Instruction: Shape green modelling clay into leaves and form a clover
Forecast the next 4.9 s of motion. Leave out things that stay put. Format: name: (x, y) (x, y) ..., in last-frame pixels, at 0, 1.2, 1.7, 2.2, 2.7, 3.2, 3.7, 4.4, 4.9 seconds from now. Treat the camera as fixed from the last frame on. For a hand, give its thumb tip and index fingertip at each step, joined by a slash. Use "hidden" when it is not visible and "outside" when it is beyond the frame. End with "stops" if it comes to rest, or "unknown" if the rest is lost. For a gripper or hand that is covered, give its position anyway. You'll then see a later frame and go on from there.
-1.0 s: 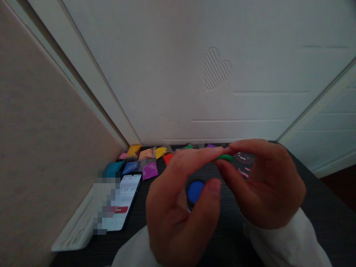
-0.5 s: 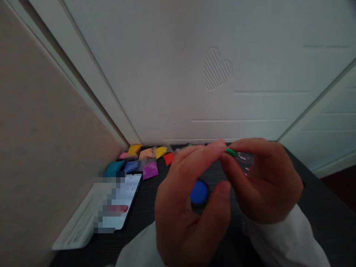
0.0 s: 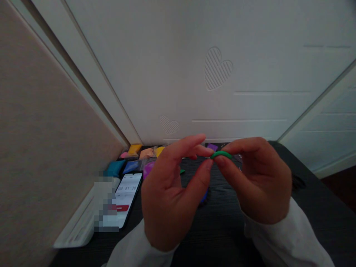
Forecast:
green clay leaf: (221, 155) hidden (183, 146) (208, 155) (213, 153) (215, 154) (215, 156) (217, 156) (213, 160)
right hand: (217, 161)/(224, 153) (218, 167)/(213, 153) (214, 169)/(212, 151) (213, 165)/(208, 152) (214, 165)/(214, 150) (214, 163)/(217, 152) (212, 161)/(217, 154) (215, 162)/(218, 155) (212, 165)/(221, 156)

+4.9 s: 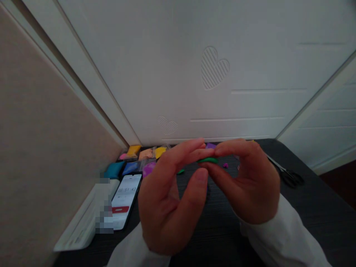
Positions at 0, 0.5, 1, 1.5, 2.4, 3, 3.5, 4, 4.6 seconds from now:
green clay leaf: (207, 160) (208, 162) (207, 164) (209, 162) (205, 168) (210, 164) (212, 160) (211, 162) (209, 165)
left hand: (203, 173)/(205, 142) (206, 175)/(212, 150) (206, 179)/(210, 150) (206, 180)/(210, 147) (193, 177)/(214, 154) (189, 188)/(215, 156) (201, 187)/(220, 154) (197, 185)/(218, 153) (195, 184)/(219, 158)
right hand: (207, 165)/(215, 156) (207, 166)/(219, 152) (204, 169)/(216, 152) (204, 172)/(216, 152) (204, 172)/(212, 152) (208, 168)/(217, 148) (209, 164)/(220, 148) (208, 165)/(217, 149) (206, 169)/(219, 146)

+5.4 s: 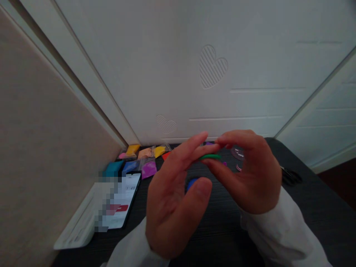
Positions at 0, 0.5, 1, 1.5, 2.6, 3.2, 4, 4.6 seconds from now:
green clay leaf: (210, 156) (205, 149) (203, 156) (208, 158) (203, 164) (202, 164) (205, 168) (204, 167)
left hand: (208, 182)/(205, 137) (198, 161)/(187, 126) (197, 160)/(184, 126) (199, 172)/(189, 129) (196, 176)/(184, 130) (196, 176)/(189, 132) (195, 181)/(177, 134) (195, 180)/(174, 135)
right hand: (208, 163)/(219, 143) (211, 160)/(215, 150) (208, 168)/(203, 149) (213, 172)/(205, 151) (207, 175)/(196, 157) (207, 177)/(196, 157) (207, 185)/(202, 158) (210, 183)/(204, 149)

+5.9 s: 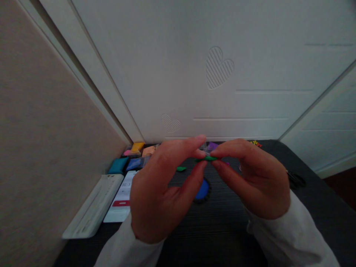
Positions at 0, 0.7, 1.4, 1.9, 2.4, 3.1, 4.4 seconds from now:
green clay leaf: (207, 158) (211, 156) (210, 155) (210, 155) (210, 155) (215, 154) (244, 145)
joined pair of green clay leaves: (173, 190) (173, 190) (173, 190) (173, 190) (173, 190) (173, 190) (218, 141)
left hand: (201, 168)/(203, 137) (204, 164)/(201, 137) (204, 166)/(195, 133) (206, 166)/(194, 135) (207, 167)/(194, 132) (174, 149)/(168, 123) (221, 144)/(215, 138)
right hand: (217, 169)/(212, 155) (219, 168)/(220, 146) (220, 166)/(225, 139) (219, 166)/(222, 139) (218, 167)/(220, 140) (222, 160)/(214, 142) (252, 147)/(253, 132)

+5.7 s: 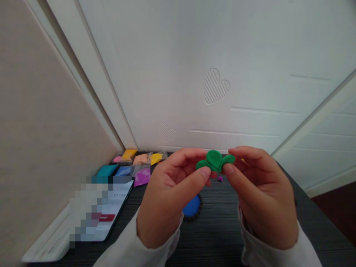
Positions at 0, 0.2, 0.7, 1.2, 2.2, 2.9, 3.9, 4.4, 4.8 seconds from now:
joined pair of green clay leaves: (210, 162) (211, 160) (202, 154) (203, 154) (206, 162) (210, 164) (208, 163) (206, 161) (208, 159)
left hand: (212, 171)/(212, 155) (210, 171)/(208, 150) (202, 164)/(196, 154) (207, 163)/(203, 146) (209, 168)/(208, 157) (213, 172)/(216, 157) (217, 171)/(215, 158) (213, 168)/(207, 154) (207, 165)/(208, 153)
right hand: (228, 168)/(232, 152) (227, 168)/(233, 152) (224, 171)/(232, 163) (221, 171)/(227, 160) (226, 171)/(223, 159) (224, 169)/(226, 154) (222, 170)/(226, 153) stops

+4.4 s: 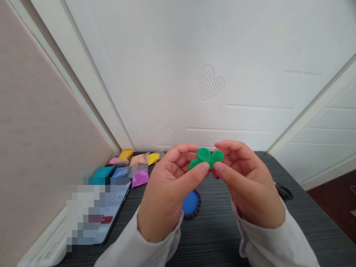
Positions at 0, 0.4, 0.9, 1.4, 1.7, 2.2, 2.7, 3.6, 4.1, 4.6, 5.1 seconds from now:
green clay leaf: (216, 158) (219, 157) (219, 159) (217, 159) (216, 159) (219, 158) (216, 160) (216, 158) (214, 156) (209, 156) (211, 169)
joined pair of green clay leaves: (200, 158) (203, 156) (200, 158) (201, 160) (199, 158) (203, 157) (199, 157) (199, 156) (196, 154) (194, 153) (196, 161)
left hand: (207, 165)/(201, 151) (201, 163)/(202, 150) (206, 164)/(202, 150) (207, 166)/(207, 155) (206, 165)/(203, 152) (204, 164)/(201, 145) (204, 162)/(202, 150) (205, 163)/(201, 150) (204, 159)/(200, 147) (199, 156)/(195, 148) (203, 166)/(202, 153)
right hand: (217, 167)/(221, 147) (215, 165)/(221, 147) (215, 165)/(221, 149) (213, 164)/(217, 151) (214, 166)/(219, 149) (214, 163)/(219, 148) (212, 165)/(217, 148) (213, 165)/(218, 148) (213, 162)/(219, 145) (217, 165)/(216, 146) (212, 180)/(210, 161)

